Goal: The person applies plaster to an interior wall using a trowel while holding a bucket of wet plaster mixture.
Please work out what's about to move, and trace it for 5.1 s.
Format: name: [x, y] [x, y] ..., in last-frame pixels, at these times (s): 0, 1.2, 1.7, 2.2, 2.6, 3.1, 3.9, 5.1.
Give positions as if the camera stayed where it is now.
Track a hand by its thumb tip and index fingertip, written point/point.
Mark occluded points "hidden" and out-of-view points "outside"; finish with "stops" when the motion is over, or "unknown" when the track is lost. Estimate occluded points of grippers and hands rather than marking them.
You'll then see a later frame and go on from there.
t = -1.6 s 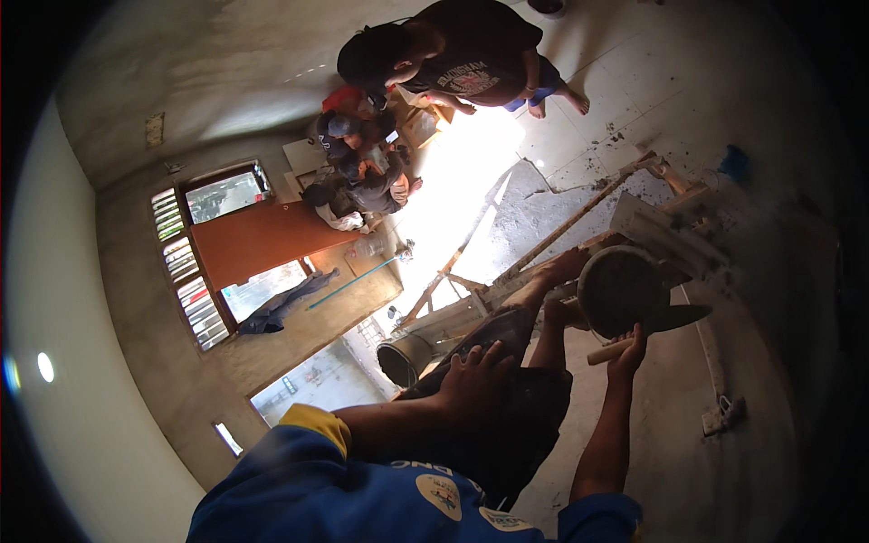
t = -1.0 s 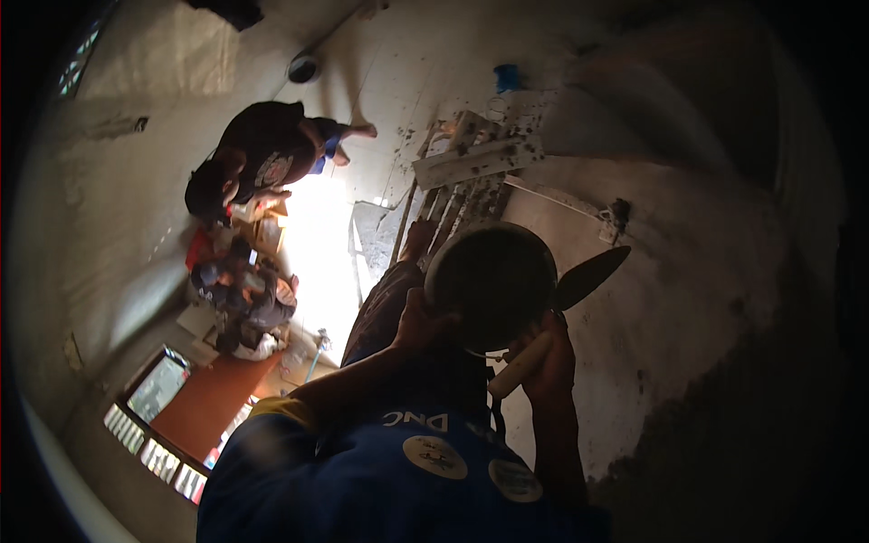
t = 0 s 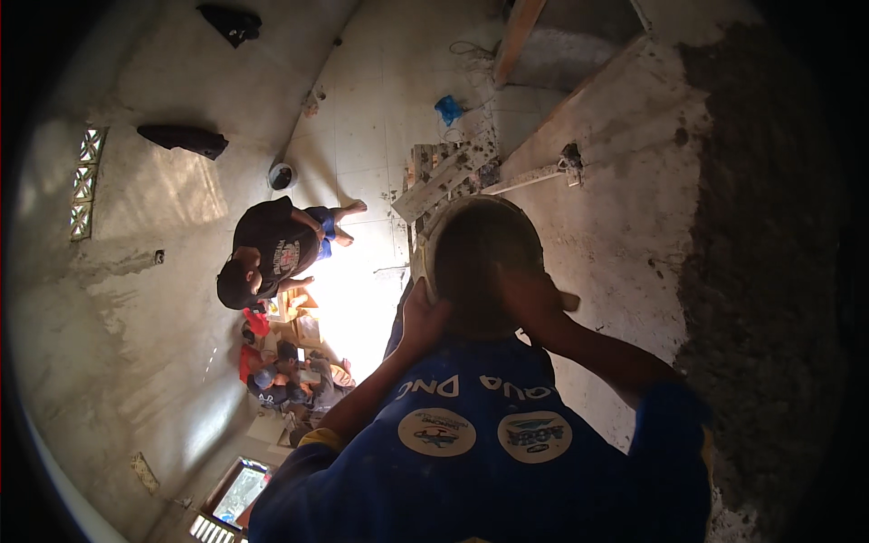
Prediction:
grey plaster bucket: [479, 265] [467, 238] [492, 241] [500, 267] [494, 243] [469, 238] [503, 257] [497, 256]
wooden-handled trowel: [500, 278] [604, 196] [521, 254] [502, 289] [512, 261] [689, 100] [508, 276] [517, 268]
left hand: [446, 302]/[439, 285] [434, 265]/[429, 245] [452, 270]/[446, 239] [453, 299]/[451, 279] [450, 272]/[442, 248] [438, 266]/[431, 248] [463, 282]/[458, 261] [452, 290]/[451, 272]
right hand: [510, 286]/[511, 281] [697, 282]/[679, 236] [556, 297]/[560, 289] [523, 321]/[526, 317] [555, 294]/[564, 288] [718, 185]/[718, 183] [547, 316]/[554, 317] [516, 303]/[520, 297]

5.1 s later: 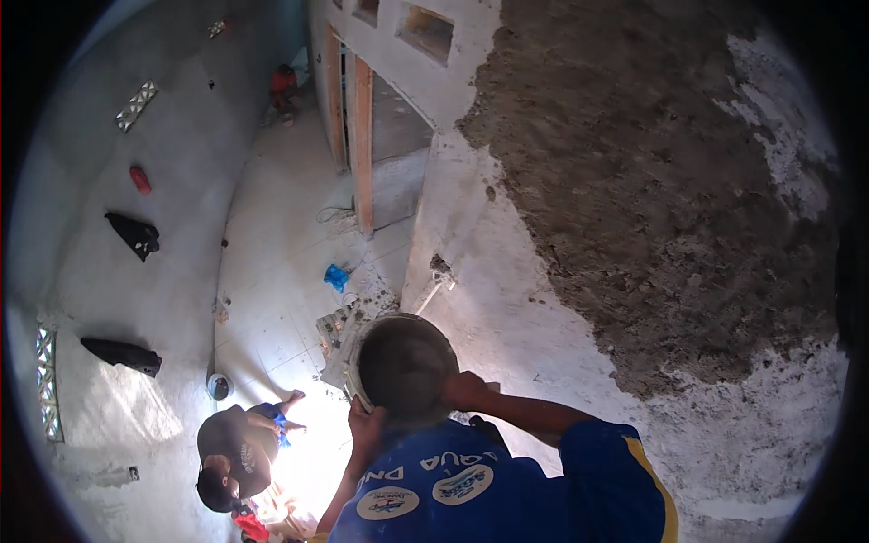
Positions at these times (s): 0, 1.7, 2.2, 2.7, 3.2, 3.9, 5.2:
grey plaster bucket: [402, 368] [413, 360] [410, 361] [432, 372] [410, 377] [428, 367] [417, 363]
wooden-handled trowel: [429, 372] [427, 367] [510, 287] [438, 376] [442, 329] [445, 372] [438, 353]
left hand: [381, 409]/[375, 397] [387, 397]/[379, 375] [383, 385]/[378, 374] [398, 402]/[394, 383] [382, 388]/[377, 374] [394, 400]/[391, 383] [388, 393]/[382, 371]
right hand: [444, 397]/[445, 392] [460, 397]/[463, 391] [514, 317]/[509, 317] [448, 402]/[452, 404] [488, 360]/[491, 347] [460, 394]/[463, 392] [465, 372]/[469, 363]

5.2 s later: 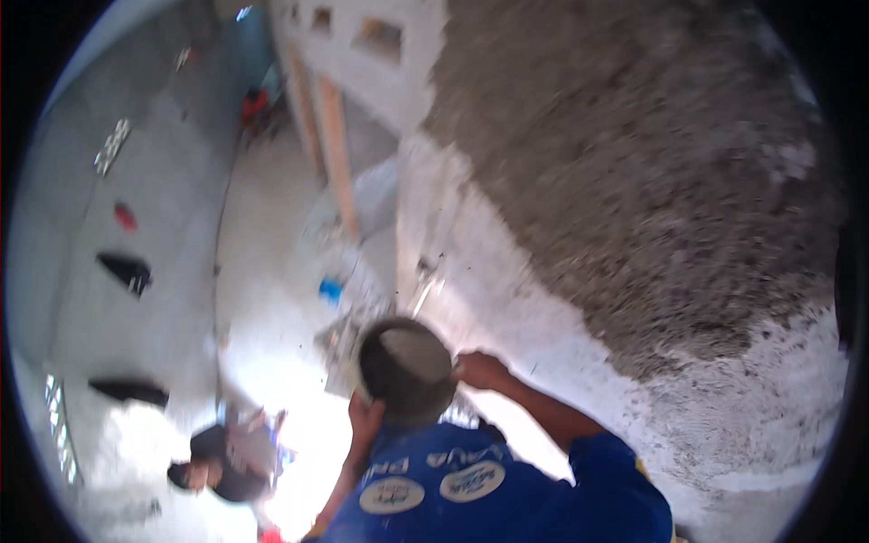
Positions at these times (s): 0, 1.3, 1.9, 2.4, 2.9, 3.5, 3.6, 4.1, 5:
grey plaster bucket: [406, 371] [400, 371] [422, 373] [410, 365] [424, 363] [449, 315] [451, 306] [448, 313] [430, 313]
wooden-handled trowel: [425, 358] [449, 241] [425, 390] [708, 69] [481, 374] [454, 358] [437, 349] [518, 312] [456, 372]
left hand: [381, 403]/[373, 382] [377, 400]/[368, 396] [392, 407]/[386, 399] [379, 394]/[374, 381] [393, 372]/[388, 364] [426, 309]/[420, 306] [431, 303]/[426, 298] [419, 301]/[421, 293] [418, 298]/[409, 290]
right hand: [455, 374]/[458, 365] [465, 253]/[458, 260] [448, 406]/[448, 398] [662, 159]/[627, 168] [486, 415]/[490, 415] [443, 380]/[447, 377] [422, 372]/[426, 373] [509, 362]/[487, 354] [444, 395]/[452, 381]

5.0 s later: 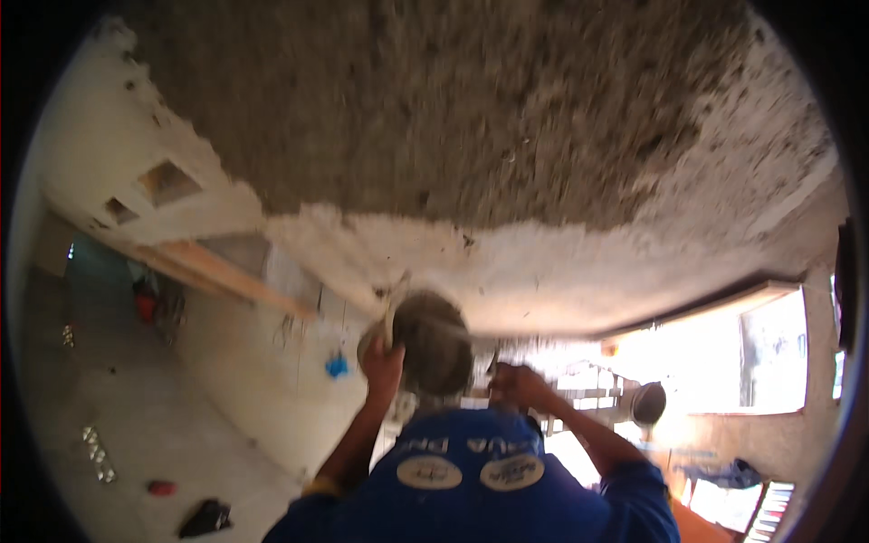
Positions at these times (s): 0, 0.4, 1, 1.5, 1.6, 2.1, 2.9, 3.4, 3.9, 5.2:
grey plaster bucket: [422, 343] [457, 327] [405, 356] [393, 375] [406, 366] [451, 327] [384, 382] [407, 372] [427, 313] [417, 351]
wooden-handled trowel: [486, 364] [464, 369] [779, 99] [381, 308] [433, 375] [451, 360] hidden [450, 353] [440, 319] [459, 377]
left hand: [403, 344]/[391, 344] [431, 321]/[419, 325] [379, 361]/[373, 359] [362, 377]/[356, 381] [374, 370]/[366, 370] [422, 318]/[409, 327] [361, 394]/[357, 398] [381, 375]/[375, 380] [385, 332]/[377, 340] [404, 348]/[392, 352]
right hand: [496, 388]/[491, 373] [459, 405]/[462, 407] [705, 153]/[683, 114] [427, 360]/[429, 333] [459, 397]/[459, 383] [458, 395]/[451, 398] unknown

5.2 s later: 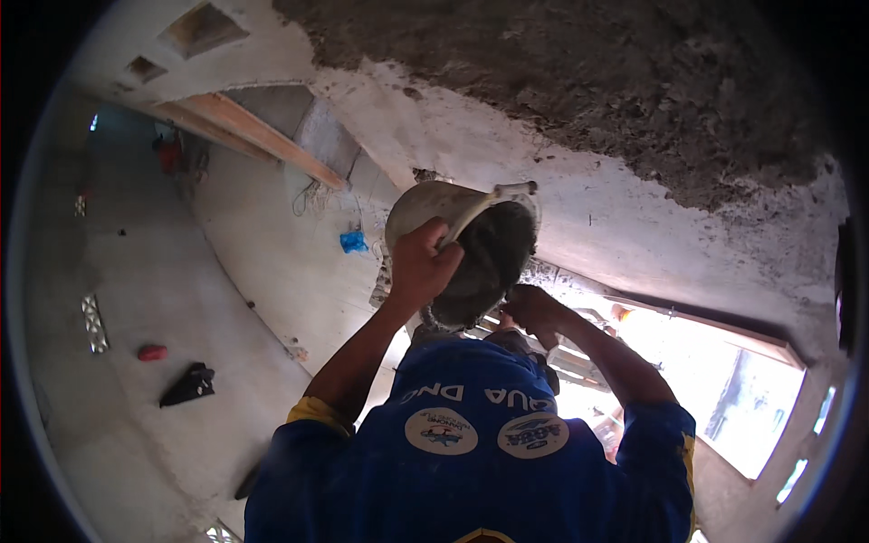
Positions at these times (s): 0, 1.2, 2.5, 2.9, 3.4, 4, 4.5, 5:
grey plaster bucket: [466, 251] [411, 260] [455, 241] [417, 271] [529, 257] [638, 293] [608, 247] [482, 254]
wooden-handled trowel: [493, 291] hidden [831, 235] [456, 204] [508, 281] [569, 312] [691, 310] [797, 219]
left hand: [451, 243]/[436, 245] [378, 262]/[365, 259] [411, 235]/[402, 244] [384, 255]/[373, 256] [496, 236]/[478, 230] [628, 277]/[621, 268] [570, 209]/[550, 222] [453, 242]/[439, 242]
right hand: [505, 309]/[509, 308] outside [739, 234]/[761, 192] [493, 271]/[501, 253] [504, 316]/[507, 304] [558, 333]/[550, 339] [664, 363]/[655, 354] [748, 214]/[761, 225]

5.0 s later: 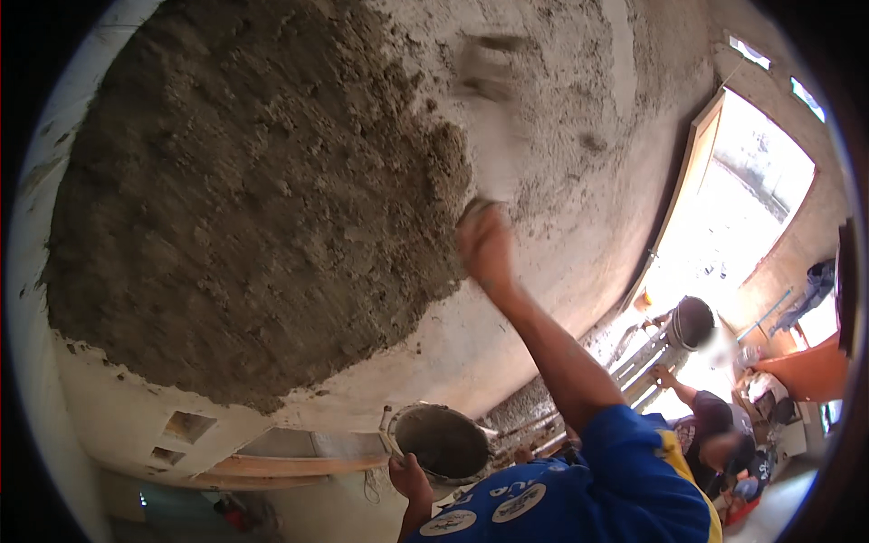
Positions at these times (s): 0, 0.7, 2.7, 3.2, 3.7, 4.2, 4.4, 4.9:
grey plaster bucket: [437, 444] [467, 398] [459, 377] [418, 452] [420, 445] [456, 389] [451, 366] [416, 448]
wooden-handled trowel: [492, 156] [494, 435] [469, 412] [565, 22] [446, 402] [494, 443] [450, 408] [620, 268]
left hand: [411, 456]/[407, 462] [454, 407]/[436, 419] [402, 389]/[401, 410] [385, 463]/[390, 477] [395, 461]/[385, 461] [450, 412]/[433, 420] [407, 395]/[398, 404] [381, 462]/[381, 472]
right hand: [477, 225]/[487, 213] [505, 470]/[506, 467] [488, 449]/[490, 454] [440, 73]/[453, 65] [485, 436]/[482, 427] [488, 462]/[493, 463] [466, 441]/[481, 448] [522, 285]/[523, 281]

